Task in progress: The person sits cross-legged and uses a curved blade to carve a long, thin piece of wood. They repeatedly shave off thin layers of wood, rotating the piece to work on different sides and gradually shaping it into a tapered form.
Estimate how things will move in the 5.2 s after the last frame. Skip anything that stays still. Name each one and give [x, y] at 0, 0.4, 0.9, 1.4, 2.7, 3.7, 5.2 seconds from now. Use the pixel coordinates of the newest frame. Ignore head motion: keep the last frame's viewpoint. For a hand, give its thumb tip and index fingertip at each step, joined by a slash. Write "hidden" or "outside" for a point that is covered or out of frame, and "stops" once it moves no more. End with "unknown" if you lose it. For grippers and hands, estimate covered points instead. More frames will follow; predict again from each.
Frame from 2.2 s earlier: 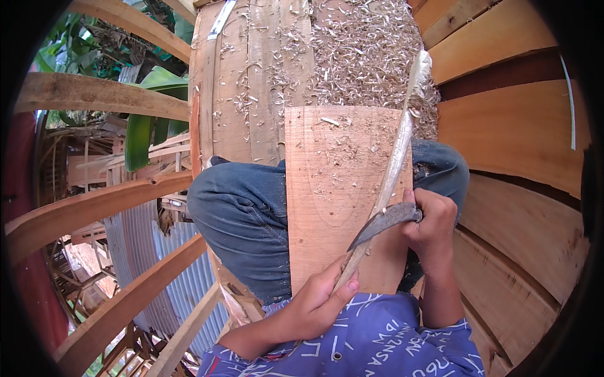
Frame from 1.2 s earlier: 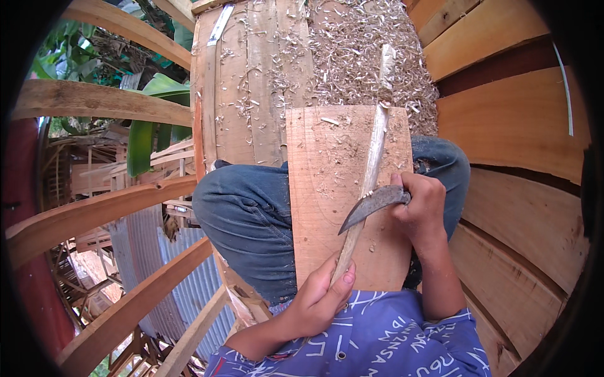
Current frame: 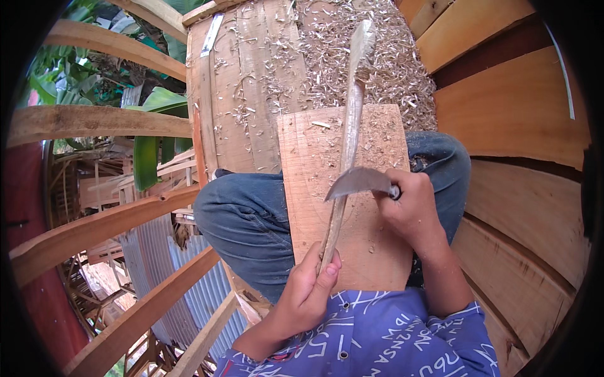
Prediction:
long tapered piece of wood: [345, 165] [360, 165] [383, 186] [349, 166] [369, 186] [338, 206] [329, 215]
curved metal knife: [363, 180] [363, 210] [419, 130] [367, 188] [396, 141] [356, 230] [346, 236]
left hand: [336, 264]/[338, 265] [337, 260]/[333, 253] [350, 286]/[347, 280] [337, 266]/[335, 261] [334, 275]/[331, 274] [309, 291]/[298, 285] [309, 282]/[304, 273]
right hand: [380, 185]/[384, 187] [387, 198]/[400, 212] [417, 152]/[419, 159] [391, 175]/[397, 185] [402, 158]/[417, 165] [361, 242]/[394, 239] [352, 241]/[383, 240]

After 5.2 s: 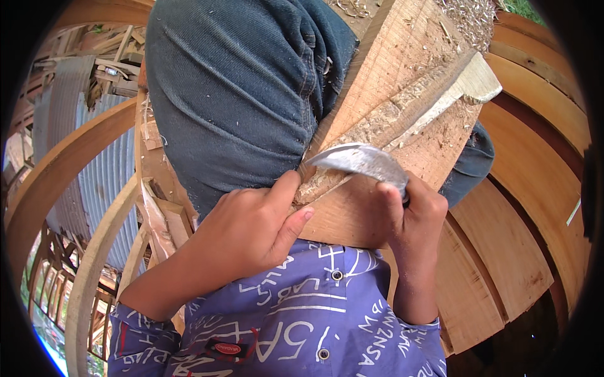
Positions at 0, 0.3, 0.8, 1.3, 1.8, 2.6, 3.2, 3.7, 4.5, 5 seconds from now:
long tapered piece of wood: [380, 127] [380, 124] [383, 121] [405, 100] [384, 125] [394, 109] [395, 56] [480, 79] [495, 82] [505, 111]
curved metal knife: [366, 161] [355, 161] [362, 150] [405, 129] [407, 114] [438, 125] [406, 146] [466, 133] [464, 140] [473, 132]
left hand: [302, 211]/[289, 192] [300, 208]/[289, 187] [300, 207]/[291, 181] [305, 207]/[293, 181] [311, 202]/[298, 179] [318, 195]/[301, 175] [332, 199]/[310, 187] [450, 216]/[427, 197] [443, 235]/[399, 269] [436, 257]/[388, 264]
right hand: [382, 174]/[409, 190] [379, 172]/[407, 186] [386, 163]/[408, 175] [402, 155]/[420, 170] [405, 145]/[424, 163] [441, 146]/[444, 162] [414, 171]/[424, 165] [464, 161]/[446, 145] [480, 144]/[473, 157] [481, 142]/[476, 145]

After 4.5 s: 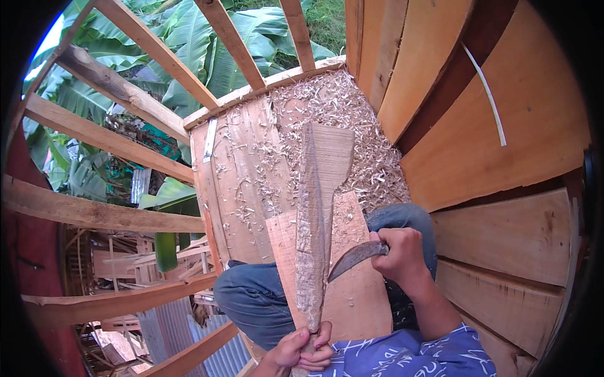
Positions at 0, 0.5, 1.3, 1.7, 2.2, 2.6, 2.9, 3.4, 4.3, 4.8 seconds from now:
long tapered piece of wood: [313, 234] [332, 235] [326, 242] [345, 247] [335, 236] [365, 235] [366, 217] [322, 220] [349, 263] [353, 260]
curved metal knife: [359, 254] [353, 248] [331, 285] [372, 215] [358, 234] [389, 225] [388, 233] [379, 258] [375, 259] [373, 260]
left hand: [304, 327]/[315, 346] [317, 335]/[323, 346] [311, 336]/[319, 344] [320, 342]/[325, 347] [317, 333]/[324, 339] [342, 325]/[340, 333] [351, 308]/[347, 316] [313, 289]/[308, 283] [347, 320]/[349, 327] [349, 336]/[358, 333]
right hand: [374, 239]/[383, 247] [363, 246]/[369, 245] [355, 253]/[362, 250] [364, 233]/[372, 238] [362, 238]/[367, 236] [377, 224]/[382, 224] [368, 230]/[377, 234] [359, 263]/[370, 271] [371, 285]/[384, 288] [362, 276]/[400, 262]

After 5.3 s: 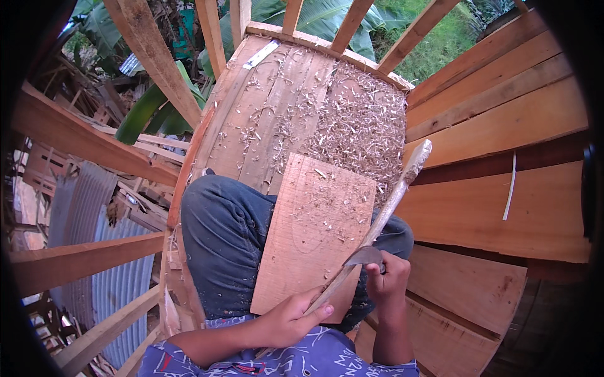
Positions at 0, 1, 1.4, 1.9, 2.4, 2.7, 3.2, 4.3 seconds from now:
long tapered piece of wood: [370, 238] [376, 236] [359, 234] [359, 236] [350, 229] [353, 230] [363, 230] [349, 237]
curved metal knife: [366, 256] [371, 249] [352, 254] [346, 259] [345, 245] [324, 275] [367, 241] [366, 229]
left hand: [332, 307]/[335, 303] [335, 309]/[335, 307] [326, 306]/[321, 310] [323, 304]/[318, 310] [320, 297]/[313, 302] [322, 296]/[318, 297] [321, 304]/[317, 306] [319, 292]/[315, 297]
right hand: [355, 268]/[374, 272] [356, 267]/[368, 266] [346, 264]/[361, 263] [348, 257]/[357, 258] [362, 246]/[363, 261] [329, 279]/[347, 281] [350, 252]/[370, 259] [346, 243]/[364, 251]

